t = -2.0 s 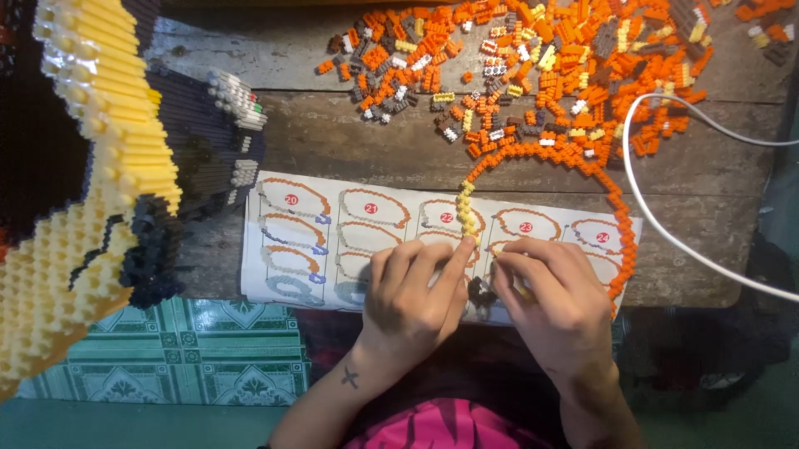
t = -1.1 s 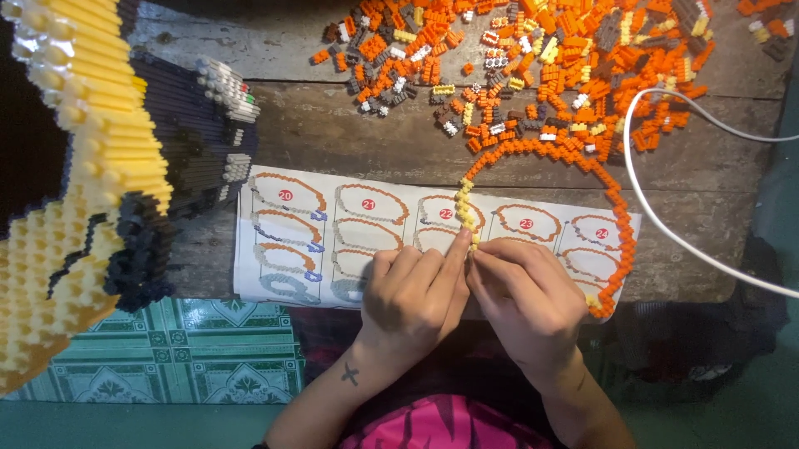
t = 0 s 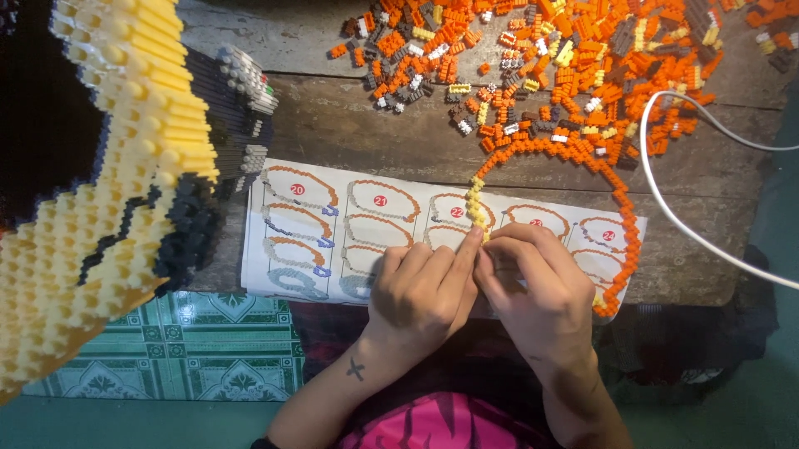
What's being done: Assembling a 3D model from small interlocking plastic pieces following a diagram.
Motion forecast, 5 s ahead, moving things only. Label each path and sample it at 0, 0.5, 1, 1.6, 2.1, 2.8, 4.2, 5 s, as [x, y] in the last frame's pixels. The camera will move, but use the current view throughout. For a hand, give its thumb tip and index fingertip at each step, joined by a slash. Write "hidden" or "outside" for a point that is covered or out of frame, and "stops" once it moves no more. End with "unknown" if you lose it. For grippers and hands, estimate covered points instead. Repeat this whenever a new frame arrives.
orange and yellow brick ring: [554, 227] [553, 227] [553, 226] [555, 228] [555, 227] [556, 236] [544, 271] [536, 273]
left hand: [462, 257]/[480, 227] [467, 258]/[481, 227] [467, 255]/[480, 225] [477, 248]/[482, 229] [473, 246]/[465, 265] [490, 305]/[493, 284] [466, 249]/[465, 247] [467, 239]/[469, 232]
right hand: [484, 245]/[489, 249] [483, 242]/[489, 250] [484, 242]/[492, 245] [485, 249]/[489, 247] [499, 252]/[488, 235] [483, 236]/[492, 226] [481, 236]/[494, 228] [478, 239]/[487, 235]

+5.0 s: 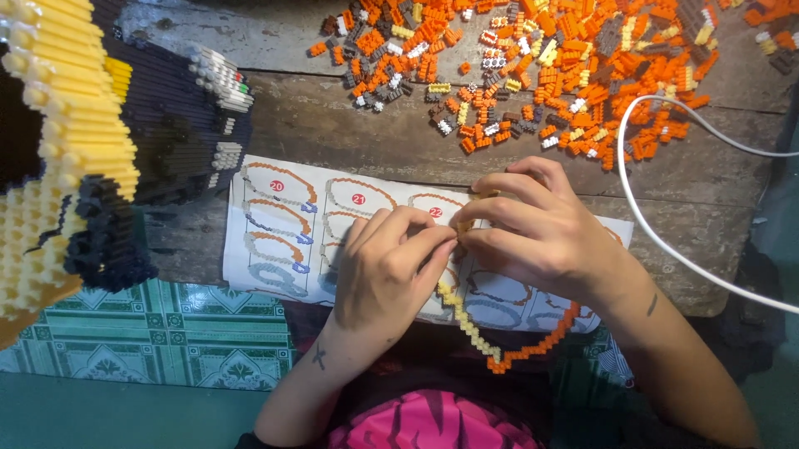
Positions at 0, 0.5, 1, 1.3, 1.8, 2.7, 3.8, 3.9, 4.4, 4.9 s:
orange and yellow brick ring: [516, 277] [513, 277] [514, 276] [515, 271] [513, 270] [472, 235] [475, 230] stops
left hand: [449, 241]/[451, 234] [449, 240]/[450, 235] [447, 241]/[450, 233] [448, 242]/[445, 237] [447, 240]/[444, 238] [392, 255]/[387, 264] [395, 242]/[384, 244] stops
right hand: [458, 241]/[466, 237] [457, 240]/[468, 240] [459, 241]/[465, 238] [502, 264]/[496, 241] [561, 286]/[585, 246] [531, 201]/[520, 168] [517, 176]/[513, 149] [513, 167]/[512, 146] [471, 128]/[478, 123] [507, 113]/[465, 102]

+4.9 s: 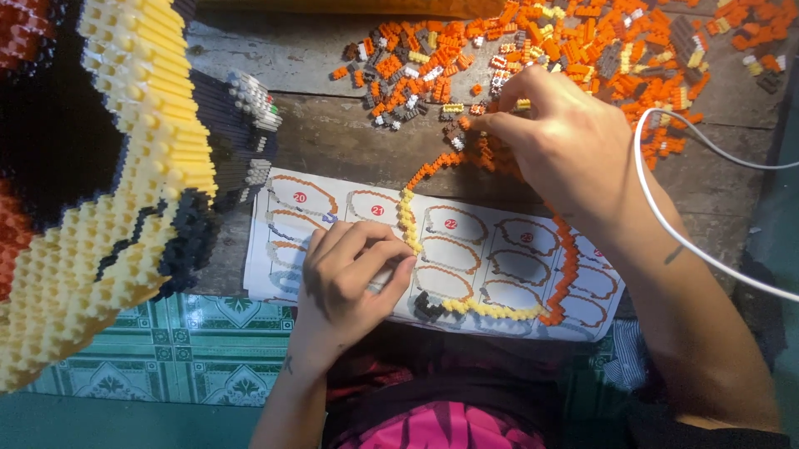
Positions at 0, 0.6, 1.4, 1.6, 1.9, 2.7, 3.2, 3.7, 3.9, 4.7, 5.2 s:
orange and yellow brick ring: [488, 238] [489, 240] [487, 238] [487, 238] [485, 238] [481, 238] [481, 233] [492, 230] [497, 231] [478, 254] [483, 247]
small yellow brick: hidden hidden hidden [443, 264] [417, 254] [415, 252] [421, 260] [429, 258] [428, 261] [435, 300] [438, 294]
left hand: [409, 250]/[404, 259] [406, 252]/[404, 257] [407, 246]/[417, 238] [403, 248]/[415, 237] [402, 247]/[412, 237] [401, 247]/[414, 237] [400, 244]/[413, 233] [394, 247]/[423, 223] [388, 249]/[419, 223] [392, 302]/[393, 256] [390, 307]/[377, 243]
right hand: [514, 131]/[475, 121] [511, 121]/[526, 113] [457, 277]/[449, 263] [451, 271]/[446, 256] [430, 261]/[427, 262] [422, 262]/[417, 252] [486, 321]/[489, 291] [554, 308]/[552, 296] [561, 306]/[565, 290] [562, 304]/[568, 284] [591, 287]/[595, 272]

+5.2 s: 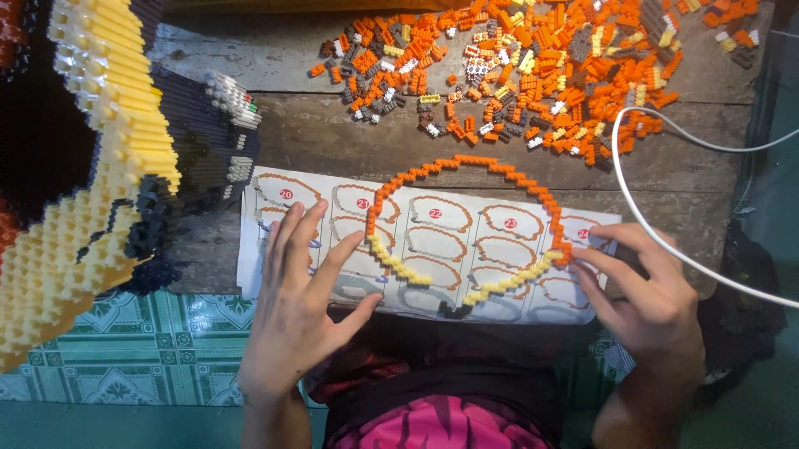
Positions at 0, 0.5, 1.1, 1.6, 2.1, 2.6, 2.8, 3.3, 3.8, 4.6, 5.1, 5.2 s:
orange and yellow brick ring: [468, 233] [475, 220] [476, 218] [472, 218] [471, 219] [471, 218] [475, 218] [467, 221] [465, 224] [465, 222] [467, 209] [469, 209]
small yellow brick: [424, 281] [431, 270] [432, 267] [428, 267] [426, 267] [425, 266] [425, 266] [420, 267] [418, 268] [417, 265] [421, 255] [421, 255]
small yellow brick: [502, 92] [502, 92] [502, 92] [502, 92] [502, 92] [502, 92] [502, 92] [502, 92] [502, 92] [498, 88] [484, 215] [482, 240]
left hand: [378, 296]/[361, 233] [384, 287]/[367, 224] [398, 263]/[394, 231] [395, 260]/[393, 233] [395, 261]/[390, 230] [394, 259]/[390, 228] [393, 258]/[389, 228] [387, 258]/[388, 226] [398, 266]/[387, 225] [381, 259]/[376, 215] [388, 252]/[384, 218] [391, 251]/[389, 233]
right hand: [575, 267]/[578, 252] [584, 253]/[593, 235] [573, 251]/[588, 226] [569, 250]/[586, 230] [570, 249]/[586, 232] [562, 251]/[583, 234] [571, 254]/[592, 235] [555, 260]/[578, 245] [570, 269]/[581, 248] [509, 82]/[516, 79] [482, 258]/[486, 246] [493, 255]/[493, 245]

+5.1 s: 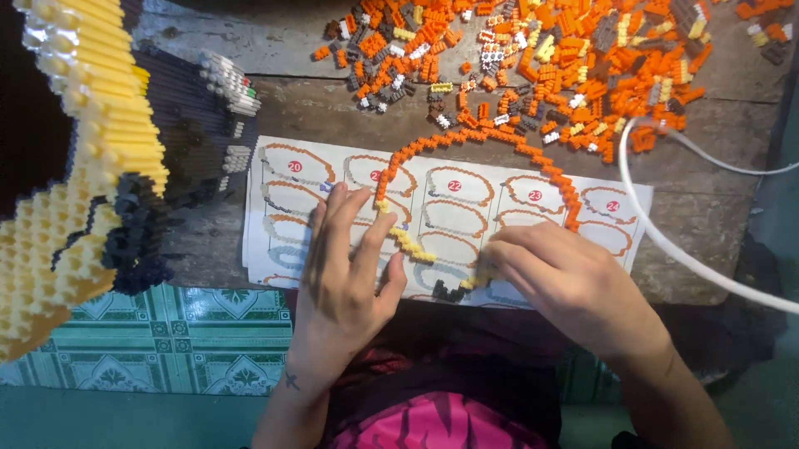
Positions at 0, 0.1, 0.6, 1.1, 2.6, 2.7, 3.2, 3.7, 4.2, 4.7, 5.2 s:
small yellow brick: [495, 217] [491, 243] [479, 233] [475, 235] [472, 232] [474, 235] [447, 269] [439, 276] stops
left hand: [393, 252]/[390, 218] [396, 252]/[395, 234] [449, 308]/[434, 304] [443, 297]/[439, 298] stops
right hand: [492, 263]/[495, 250] [503, 259]/[503, 249] [498, 246]/[487, 234] [493, 253]/[483, 241] [498, 253]/[479, 242] [488, 246]/[485, 243] [450, 277]/[460, 270] [443, 283]/[447, 277] [451, 278]/[446, 277] [442, 276]/[454, 279] [456, 84]/[448, 81]

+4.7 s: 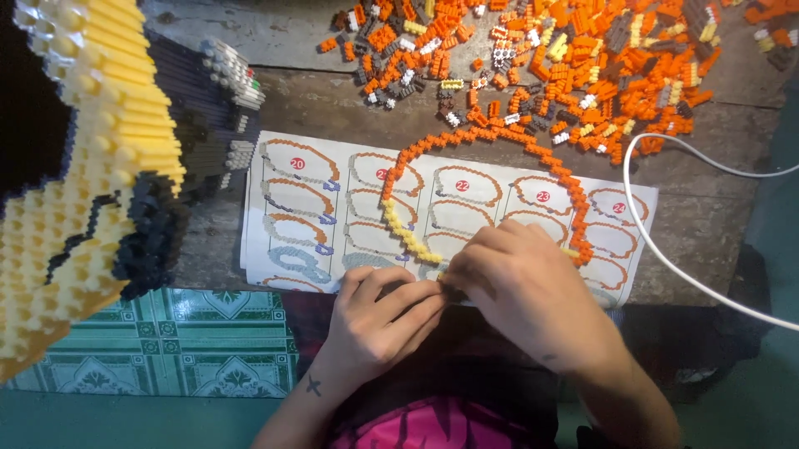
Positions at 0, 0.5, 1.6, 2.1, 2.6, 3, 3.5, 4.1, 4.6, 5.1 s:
small yellow brick: [452, 85] hidden hidden [453, 265] [443, 270] stops
left hand: [444, 299]/[441, 297] [445, 297]/[439, 298] [446, 299]/[444, 295] [445, 295]/[441, 295] [443, 299]/[441, 297] [443, 298]/[439, 297] [439, 298]/[436, 299] [442, 298]/[440, 298] [426, 279]/[429, 264] [425, 279]/[429, 270]
right hand: [446, 277]/[458, 281] [464, 83]/[457, 80] [476, 277]/[469, 261] [469, 269]/[472, 262] [454, 271]/[465, 270] [450, 276]/[454, 271] [449, 274]/[458, 277] [449, 276]/[455, 272] [478, 300]/[481, 278] [484, 289]/[485, 278]

